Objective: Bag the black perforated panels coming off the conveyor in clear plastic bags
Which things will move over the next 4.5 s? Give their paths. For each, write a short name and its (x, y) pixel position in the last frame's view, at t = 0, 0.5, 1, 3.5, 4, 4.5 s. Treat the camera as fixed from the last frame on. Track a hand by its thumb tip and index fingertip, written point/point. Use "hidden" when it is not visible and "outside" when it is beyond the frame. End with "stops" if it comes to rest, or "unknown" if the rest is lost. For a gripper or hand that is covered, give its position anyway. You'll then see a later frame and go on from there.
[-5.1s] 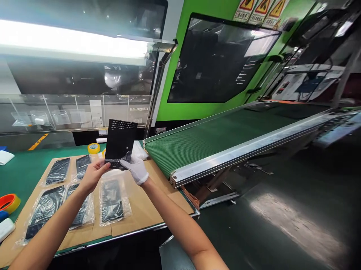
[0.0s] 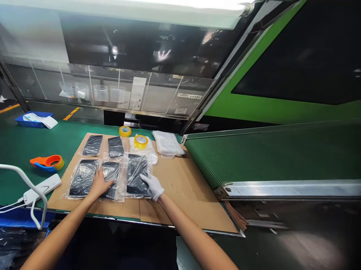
stack of large bagged black panels: (138, 175) (139, 178) (113, 178) (97, 177) (87, 177) (89, 176)
left hand: (112, 180)/(102, 167) (110, 176)/(105, 168) (109, 173)/(106, 175) (100, 163)/(98, 163) (86, 163)/(80, 165) (89, 167)/(88, 167)
right hand: (139, 175)/(138, 174) (140, 177)/(138, 176) (118, 176)/(120, 177) unknown

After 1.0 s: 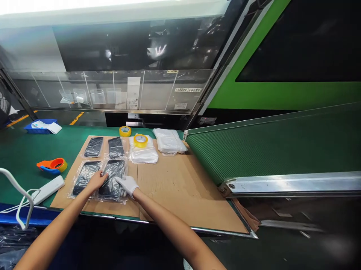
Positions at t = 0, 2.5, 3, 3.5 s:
stack of large bagged black panels: (113, 178) (96, 177) (89, 178) (89, 177)
left hand: (108, 173)/(106, 175) (97, 164)/(97, 164) (87, 165)/(82, 167) (89, 168)/(89, 169)

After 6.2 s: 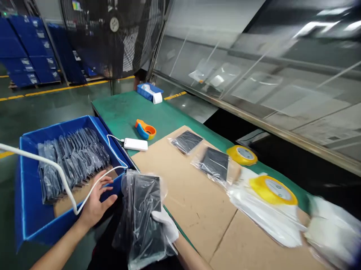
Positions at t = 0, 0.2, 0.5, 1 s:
stack of large bagged black panels: (145, 216) (135, 207) (121, 197) (97, 179)
left hand: (115, 191)/(107, 171) (90, 177)/(85, 161) (58, 164)/(63, 158) (60, 171)/(60, 163)
right hand: (151, 212)/(144, 198) (142, 210)/(137, 193) (124, 198)/(123, 185) (97, 180)/(96, 174)

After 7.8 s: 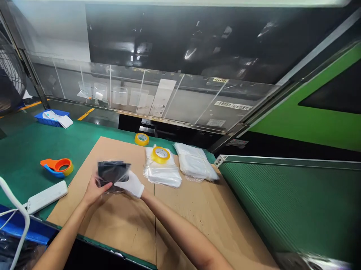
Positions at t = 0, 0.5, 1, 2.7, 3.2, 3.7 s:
stack of small bagged black panels: (113, 174) (112, 187) (111, 183) (105, 192) (105, 187) (102, 187)
left hand: (111, 182)/(105, 171) (114, 197)/(105, 173) (103, 178)/(102, 170) (103, 204)/(102, 177) (101, 195)/(95, 173) (103, 196)/(101, 186)

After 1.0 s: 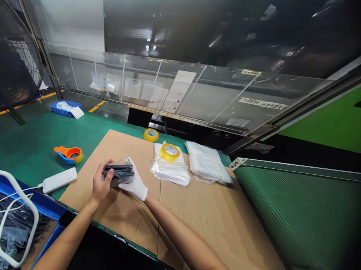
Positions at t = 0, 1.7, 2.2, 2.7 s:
stack of small bagged black panels: (119, 174) (113, 182) (113, 177) (110, 177)
left hand: (111, 168)/(111, 161) (111, 192)/(110, 168) (109, 184)/(104, 163) (111, 185)/(109, 176)

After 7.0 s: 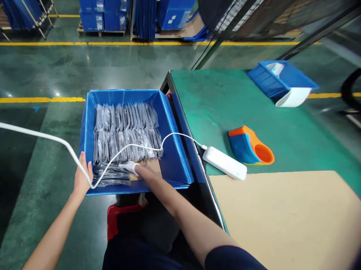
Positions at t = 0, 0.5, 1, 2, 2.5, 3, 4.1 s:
left hand: (90, 162)/(84, 151) (90, 162)/(84, 151) (98, 167)/(98, 154) unknown

